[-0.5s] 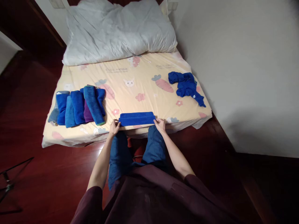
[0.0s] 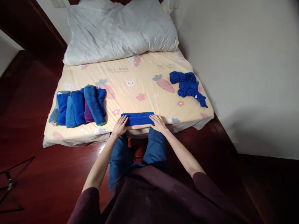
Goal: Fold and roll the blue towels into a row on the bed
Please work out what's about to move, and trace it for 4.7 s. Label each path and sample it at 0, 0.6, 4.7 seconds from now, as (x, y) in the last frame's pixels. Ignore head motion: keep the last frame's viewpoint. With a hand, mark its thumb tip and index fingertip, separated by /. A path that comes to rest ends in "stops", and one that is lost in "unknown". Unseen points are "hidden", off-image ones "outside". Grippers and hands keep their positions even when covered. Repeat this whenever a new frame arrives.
rolled royal blue towel: (138, 119) (138, 122) (100, 103)
left hand: (126, 126)/(128, 117) (122, 128)/(128, 122) (109, 101)/(108, 92)
right hand: (151, 124)/(148, 117) (156, 125)/(150, 120) (108, 123)/(112, 111)

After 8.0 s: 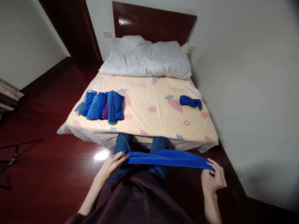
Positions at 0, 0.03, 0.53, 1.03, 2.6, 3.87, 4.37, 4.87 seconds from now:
long royal blue towel: (166, 159) (169, 160) (177, 159) (171, 166) (160, 119) (157, 120) (156, 125) (155, 119)
left hand: (121, 159)/(128, 157) (118, 159)/(127, 157) (114, 144)/(118, 143) (104, 147)/(104, 148) (131, 128)/(131, 128) (137, 110)/(135, 106) (132, 105)/(130, 106) (136, 105)/(134, 102)
right hand: (209, 166)/(206, 163) (212, 169)/(209, 166) (244, 172)/(241, 169) (243, 186)/(241, 184) (194, 131)/(197, 129) (184, 115)/(186, 112) unknown

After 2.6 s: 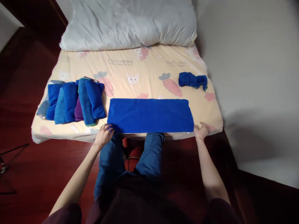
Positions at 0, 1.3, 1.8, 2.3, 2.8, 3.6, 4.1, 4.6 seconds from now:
long royal blue towel: (150, 116) (147, 116) (147, 119) (146, 113) (146, 111) (150, 112) stops
left hand: (114, 130)/(115, 129) (122, 103)/(118, 97) (114, 96)/(113, 97) (119, 96)/(117, 92) (123, 107)/(119, 99) (116, 147)/(109, 139) (116, 146)/(109, 138) (123, 134)/(123, 131)
right hand: (194, 123)/(198, 120) (182, 101)/(185, 97) unknown

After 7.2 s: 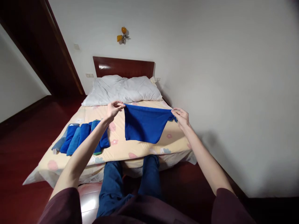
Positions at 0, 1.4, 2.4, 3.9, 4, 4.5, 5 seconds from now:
long royal blue towel: (146, 123) (135, 129) (135, 138) stops
left hand: (127, 106)/(123, 104) (120, 134)/(119, 131) (123, 142)/(120, 141) (132, 131)/(130, 128) (132, 133)/(131, 129) (133, 145)/(133, 139) (122, 157)/(125, 152)
right hand: (171, 111)/(173, 110) (152, 135)/(153, 135) unknown

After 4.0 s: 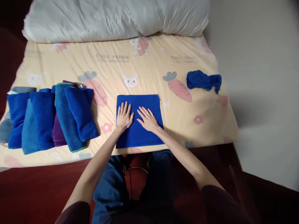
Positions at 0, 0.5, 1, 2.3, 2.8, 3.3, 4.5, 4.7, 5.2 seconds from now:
long royal blue towel: (139, 121) (141, 120) (139, 124) (139, 130) (139, 131) (138, 127) (137, 128) (138, 128) (137, 138)
left hand: (134, 114)/(131, 104) (136, 136)/(135, 125) (118, 156)/(122, 146) (116, 147)/(117, 143) (114, 144)/(115, 143) unknown
right hand: (141, 115)/(140, 106) (151, 127)/(153, 116) (162, 149)/(158, 141) (161, 146)/(160, 142) (159, 141)/(161, 144) (160, 138)/(160, 141) (158, 147)/(153, 138) (157, 145)/(153, 137) (162, 157)/(154, 152)

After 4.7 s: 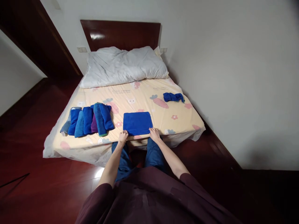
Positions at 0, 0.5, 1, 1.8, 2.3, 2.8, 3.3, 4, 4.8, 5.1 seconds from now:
long royal blue towel: (138, 123) (138, 128) stops
left hand: (126, 136)/(128, 131) (122, 143)/(127, 138) (121, 141)/(124, 136) (122, 136)/(122, 136) (122, 135)/(121, 136) (122, 136)/(121, 134) (126, 139)/(129, 131) (123, 137)/(127, 131) (122, 132)/(121, 131) (121, 131)/(121, 131)
right hand: (151, 133)/(148, 129) (154, 138)/(149, 137) (155, 139)/(150, 134) (152, 133)/(153, 136) (152, 132)/(153, 136) (154, 134)/(154, 133) (151, 136)/(147, 131) (153, 134)/(148, 129) (151, 129)/(152, 131) (151, 129)/(152, 132)

